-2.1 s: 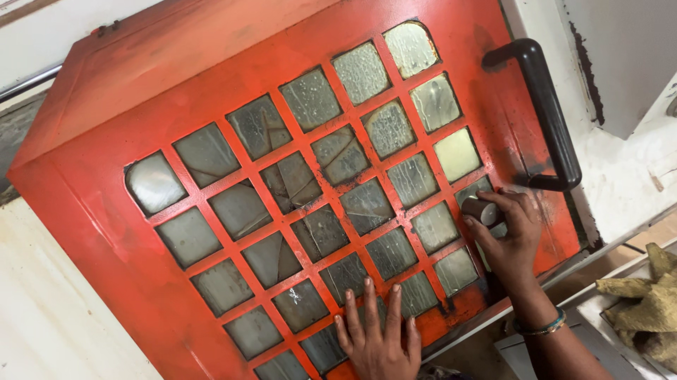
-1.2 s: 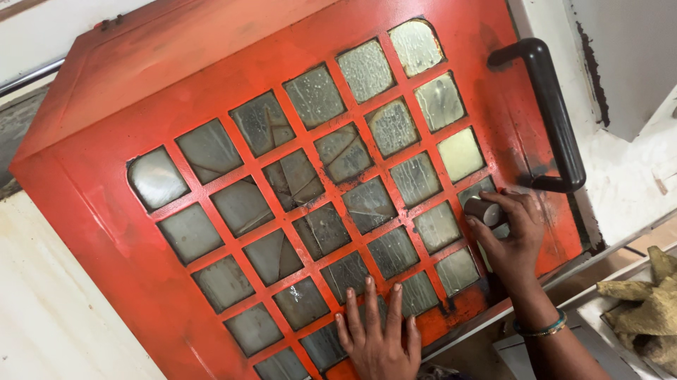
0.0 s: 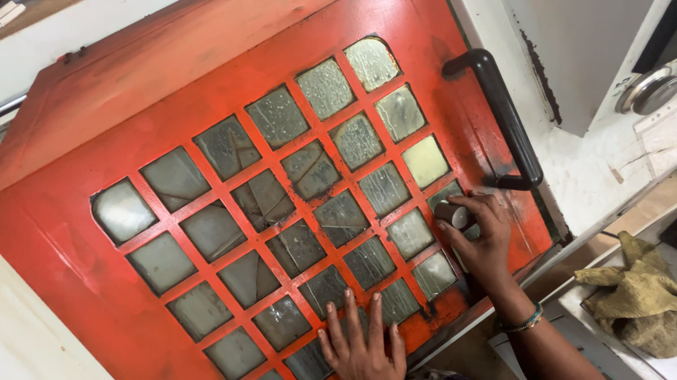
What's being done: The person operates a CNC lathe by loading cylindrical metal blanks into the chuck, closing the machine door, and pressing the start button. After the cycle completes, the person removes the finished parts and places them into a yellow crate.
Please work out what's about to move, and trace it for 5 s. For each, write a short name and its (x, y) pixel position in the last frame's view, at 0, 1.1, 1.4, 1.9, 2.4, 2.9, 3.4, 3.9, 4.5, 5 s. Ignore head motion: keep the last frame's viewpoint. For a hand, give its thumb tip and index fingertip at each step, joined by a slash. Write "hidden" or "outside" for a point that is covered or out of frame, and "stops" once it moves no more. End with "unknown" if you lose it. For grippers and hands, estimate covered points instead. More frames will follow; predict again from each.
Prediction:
cylindrical metal blank: (452, 215) (442, 216) (436, 223) (431, 226) (426, 226) (422, 221) (422, 223) (422, 224) (447, 219) (459, 231)
left hand: (390, 327)/(374, 296) (379, 327)/(364, 298) (371, 325)/(357, 300) (364, 317)/(351, 292) (356, 313)/(340, 291) (353, 310)/(329, 288) (354, 306)/(322, 288) (351, 308)/(323, 289) (416, 233)/(387, 209) (486, 122)/(492, 119)
right hand: (440, 223)/(454, 200) (429, 228)/(442, 198) (433, 235)/(437, 207) (429, 236)/(430, 211) (425, 236)/(423, 212) (421, 231)/(420, 214) (417, 233)/(416, 209) (420, 233)/(417, 212) (437, 230)/(445, 206) (451, 237)/(454, 224)

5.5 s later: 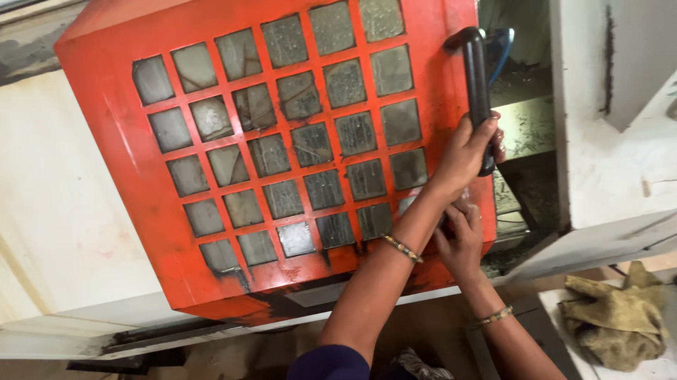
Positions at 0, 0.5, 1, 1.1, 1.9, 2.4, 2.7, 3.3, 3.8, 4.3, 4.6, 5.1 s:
orange sliding lathe door with window grid: (291, 149) (279, 152) (279, 153) (296, 149) (284, 137) (297, 178) (289, 145) (283, 140) (281, 140) (285, 135) stops
cylindrical metal blank: (449, 223) (523, 188) (486, 129) (481, 113) hidden hidden hidden (427, 71) stops
left hand: (493, 119)/(500, 120) (440, 135)/(444, 130) (416, 147)/(390, 138) (429, 150)/(402, 136) (404, 168)/(380, 159) (401, 172)/(376, 164) (405, 172)/(381, 164) (401, 181)/(374, 175) (402, 185)/(375, 182) (407, 182)/(378, 178) stops
right hand: (436, 222)/(443, 203) (495, 203)/(500, 185) (475, 133)/(472, 126) (470, 114)/(467, 108) (421, 58)/(418, 73) (426, 65)/(424, 64) (420, 72)/(418, 69) (421, 65)/(422, 79) stops

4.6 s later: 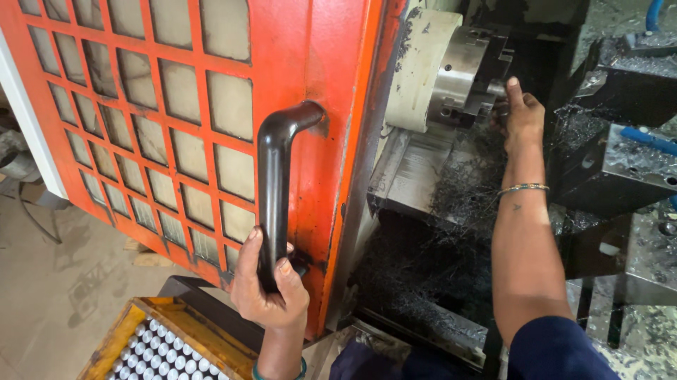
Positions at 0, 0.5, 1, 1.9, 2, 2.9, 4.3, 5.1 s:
orange sliding lathe door with window grid: (132, 134) (133, 134) (132, 134) (133, 132) (133, 132) (154, 138) outside outside
cylindrical metal blank: (497, 89) (498, 88) (498, 86) (500, 88) (499, 87) (538, 122) hidden hidden
left hand: (279, 256)/(252, 231) (276, 257)/(252, 230) (274, 258)/(253, 231) (277, 258)/(253, 230) (275, 260)/(253, 231) (326, 290)/(316, 239) outside outside
right hand: (513, 75)/(503, 96) (512, 76)/(503, 98) (511, 77)/(503, 100) (503, 87)/(503, 84) (502, 87)/(503, 83) outside outside outside

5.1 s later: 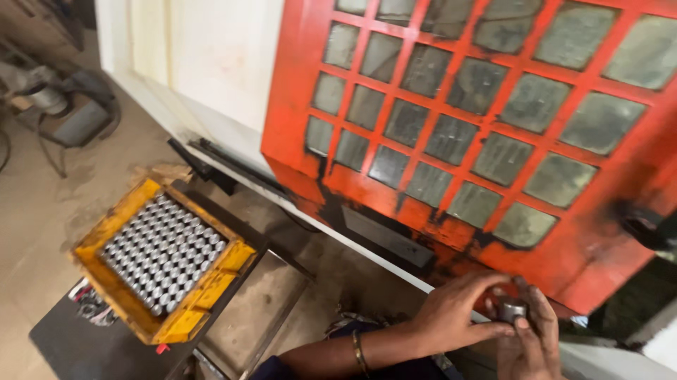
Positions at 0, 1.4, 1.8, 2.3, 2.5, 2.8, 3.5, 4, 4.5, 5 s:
shiny machined metal cylinder: (512, 310) (154, 243) (156, 232) (202, 227) (207, 242) (226, 254) hidden hidden hidden hidden
left hand: (510, 331)/(503, 281) (166, 248)/(141, 235) (165, 234)/(137, 217) (211, 231)/(198, 222) (216, 245)/(205, 236) (230, 259)/(223, 248) (239, 240)/(231, 224) unknown
right hand: (523, 322)/(533, 290) (246, 251)/(242, 231) (262, 252)/(255, 235) (273, 236)/(267, 225) (272, 234)/(265, 223) (275, 240)/(270, 229) (287, 250)/(284, 241) (354, 258)/(349, 247) (463, 266)/(462, 250) (484, 250)/(555, 222)

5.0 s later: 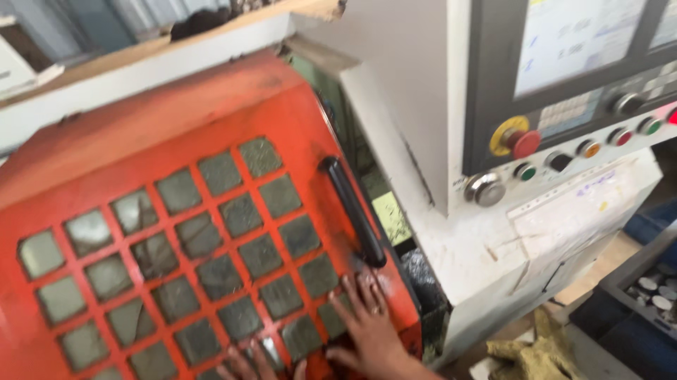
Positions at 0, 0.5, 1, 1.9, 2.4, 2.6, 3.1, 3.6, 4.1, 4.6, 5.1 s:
cylindrical metal blank: hidden hidden hidden hidden (566, 346) (469, 345) (435, 344) (448, 359) (447, 371) (439, 362) (427, 358)
left hand: (298, 353)/(253, 331) (322, 355)/(278, 327) (407, 368)/(385, 320) (451, 367)/(432, 313) (449, 365)/(428, 315) outside/(441, 329) (431, 361)/(427, 327) (446, 378)/(435, 340) outside/(437, 347) (448, 375)/(430, 337) (431, 371)/(416, 336)
right hand: (327, 351)/(333, 292) (343, 356)/(341, 300) (522, 349)/(523, 320) outside (570, 363)/(573, 343) (487, 363)/(486, 336) (453, 368)/(446, 330) outside/(460, 348) outside/(458, 355) (447, 377)/(455, 348) (437, 373)/(440, 341)

